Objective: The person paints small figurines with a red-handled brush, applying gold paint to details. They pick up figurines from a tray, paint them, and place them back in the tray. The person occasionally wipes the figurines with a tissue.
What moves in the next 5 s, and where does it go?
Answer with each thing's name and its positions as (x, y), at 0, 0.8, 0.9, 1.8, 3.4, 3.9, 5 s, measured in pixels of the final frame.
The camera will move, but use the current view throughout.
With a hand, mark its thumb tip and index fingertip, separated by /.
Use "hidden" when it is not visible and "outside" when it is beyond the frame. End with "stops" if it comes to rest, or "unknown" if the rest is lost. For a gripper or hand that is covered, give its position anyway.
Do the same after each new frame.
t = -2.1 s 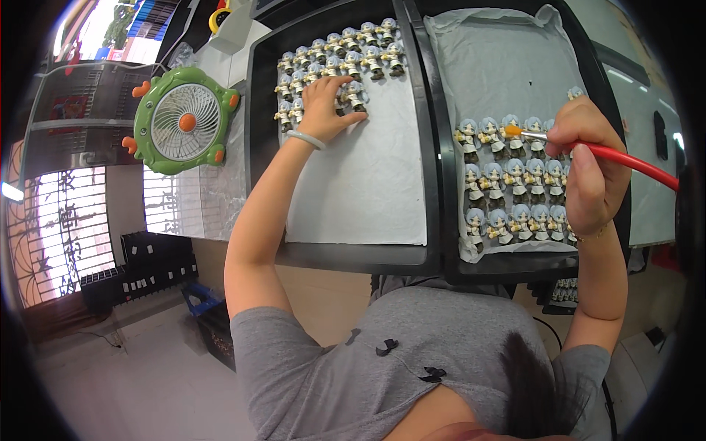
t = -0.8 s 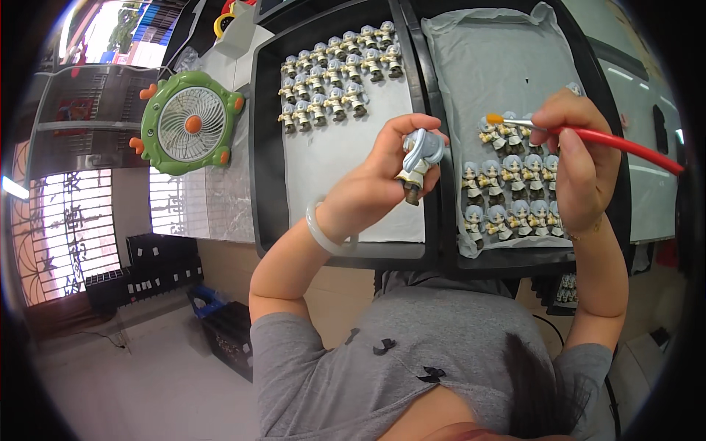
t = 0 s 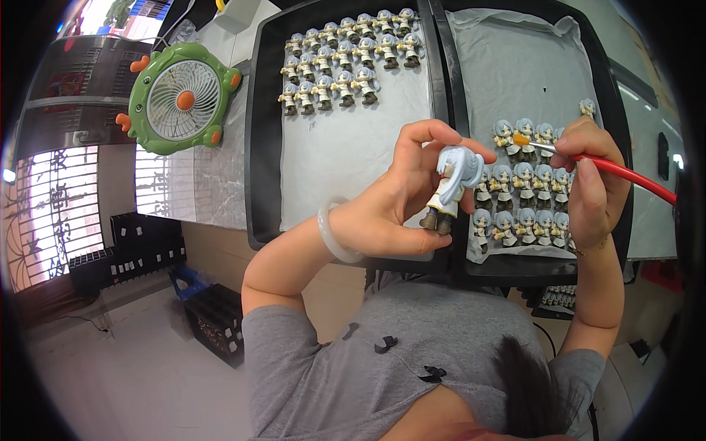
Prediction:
red-handled paintbrush: (598, 163) hidden hidden (574, 239) (616, 94) (632, 111) (612, 155)
blue-haired figurine in white: (452, 189) (460, 192) (461, 192) (458, 203) hidden hidden (387, 83)
blue-haired figurine in white: (505, 138) (505, 138) (505, 138) (505, 138) hidden (491, 98) (451, 185)
left hand: (442, 240)/(463, 130) (453, 221)/(465, 148) (455, 223)/(467, 150) (458, 226)/(443, 171) (486, 138)/(490, 119) (456, 110)/(478, 81) (449, 246)/(472, 138)

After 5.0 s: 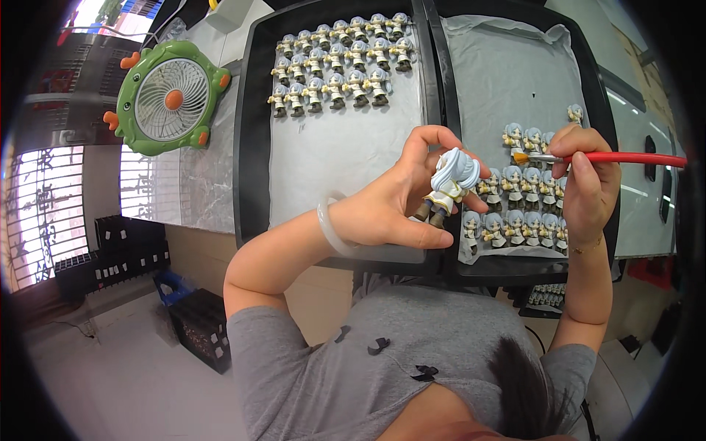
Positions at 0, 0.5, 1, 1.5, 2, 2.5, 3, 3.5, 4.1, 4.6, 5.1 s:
red-handled paintbrush: (601, 158) (597, 156) (592, 155) (581, 161) (621, 154) (629, 144) (648, 155) (639, 134) (608, 164) (597, 163) (596, 164)
blue-haired figurine in white: (447, 187) (453, 199) (453, 203) (448, 207) (377, 85) (388, 87) (396, 88) (403, 89) stops
blue-haired figurine in white: (513, 140) (513, 140) (513, 140) (513, 140) (513, 140) (513, 140) (513, 140) (512, 114) (451, 192) (458, 201) (460, 203)
left hand: (443, 247)/(466, 142) (445, 218)/(469, 169) (448, 221)/(474, 164) (448, 221)/(462, 163) (408, 115)/(384, 68) (404, 107)/(409, 68) (433, 73)/(442, 37) (504, 103)/(501, 85) (424, 247)/(471, 143) (438, 266)/(478, 147) (446, 236)/(469, 161)
right hand: (575, 155)/(557, 152) (574, 153)/(554, 151) (570, 153)/(552, 150) (554, 163)/(535, 158) (618, 154)/(602, 144) (602, 132)/(584, 130) (632, 139)/(612, 127) (611, 120)/(589, 110) (588, 156)/(568, 151) (583, 160)/(565, 150) (582, 160)/(562, 149)

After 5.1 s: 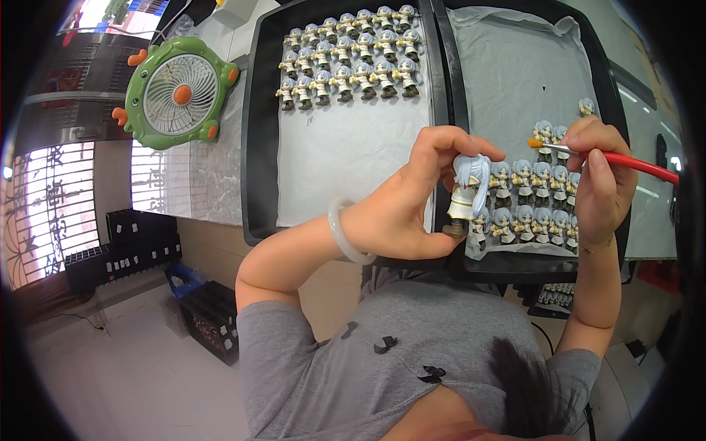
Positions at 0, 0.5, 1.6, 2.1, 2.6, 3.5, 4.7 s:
red-handled paintbrush: (607, 158) (607, 157) (515, 93) (503, 107) stops
black craft knife: hidden hidden hidden hidden (602, 198) (674, 223) hidden
blue-haired figurine in white: (467, 195) (467, 193) (458, 188) (449, 187) (470, 175) (467, 201) (423, 164)
left hand: (453, 230)/(475, 152) (453, 219)/(478, 156) (445, 229)/(459, 153) (431, 220)/(447, 143) (455, 216)/(454, 130) (445, 234)/(466, 154) (361, 116)/(430, 149)
right hand: (593, 154)/(572, 141) (590, 156)/(571, 143) (515, 116)/(516, 116) (640, 145)/(639, 140) (611, 191)/(625, 185) (663, 231)/(663, 209) (562, 122)/(532, 60)

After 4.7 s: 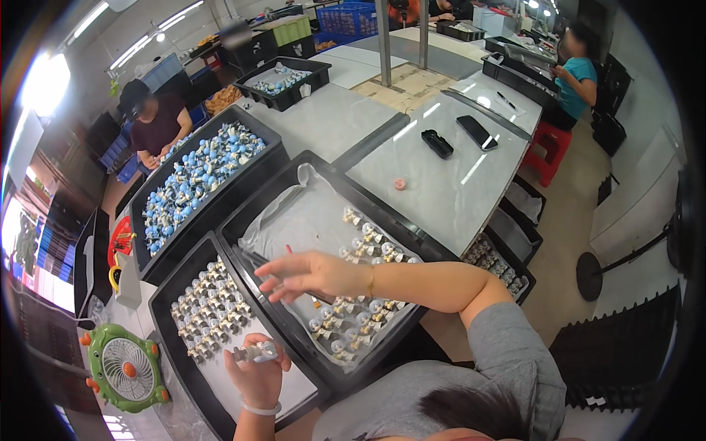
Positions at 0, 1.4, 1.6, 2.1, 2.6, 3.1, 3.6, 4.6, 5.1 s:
blue-haired figurine in white: (257, 353) (275, 354) (278, 359) (280, 361) (284, 362) stops
left hand: (221, 349)/(262, 342) (303, 364)/(270, 340) (303, 363)/(272, 343) (297, 361)/(275, 346) (301, 363)/(276, 346) stops
right hand: (284, 281)/(258, 264) (308, 355)/(309, 334) (308, 357)/(311, 336) (308, 355)/(312, 337) (309, 356)/(315, 337) (315, 356)/(322, 339) stops

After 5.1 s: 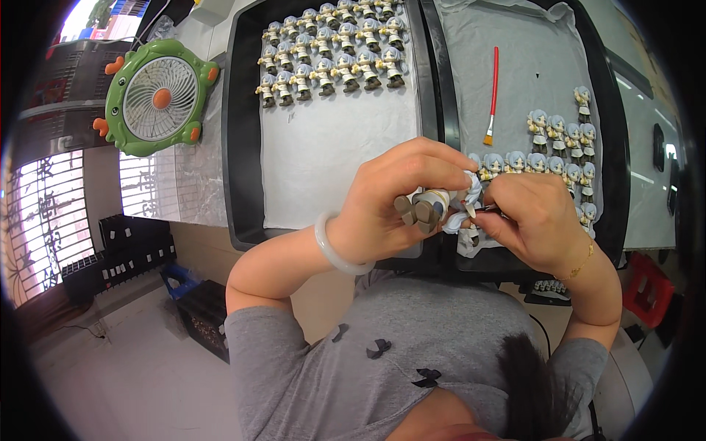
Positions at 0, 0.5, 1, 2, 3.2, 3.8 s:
red-handled paintbrush: (493, 96) (493, 96) (493, 96) (493, 96) (567, 173) (472, 69)
black craft knife: (489, 208) (488, 207) (489, 208) (520, 116) (527, 195) (507, 184)
blue-haired figurine in white: (440, 204) (439, 208) (430, 191) (413, 160) (449, 207) (424, 208)
right hand: (475, 221)/(502, 210) (472, 217)/(503, 206) (473, 219)/(504, 206) (501, 131)/(516, 132) (497, 179)/(505, 180) (499, 187)/(512, 174)

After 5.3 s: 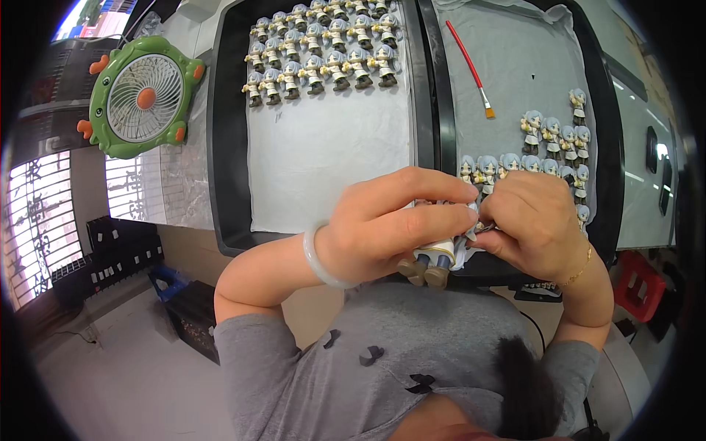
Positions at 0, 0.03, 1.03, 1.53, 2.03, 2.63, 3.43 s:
red-handled paintbrush: (471, 68) (471, 68) (471, 68) (471, 68) (476, 56) (576, 169) (465, 78)
black craft knife: (487, 227) (486, 227) (489, 228) (519, 120) (487, 80) (526, 182) (517, 146)
blue-haired figurine in white: (440, 245) (440, 245) (441, 253) (421, 204) (431, 200) (429, 189) (419, 192)
left hand: (450, 242)/(465, 218) (450, 242)/(466, 218) (447, 252)/(466, 229) (435, 207)/(452, 175) (438, 196)/(458, 177) (428, 186)/(435, 160) (447, 237)/(442, 175)
right hand: (468, 245)/(497, 219) (468, 244)/(498, 218) (471, 245)/(500, 219) (489, 143)/(510, 133) (487, 85)/(496, 83) (520, 162)/(515, 153) (493, 158)/(517, 156)

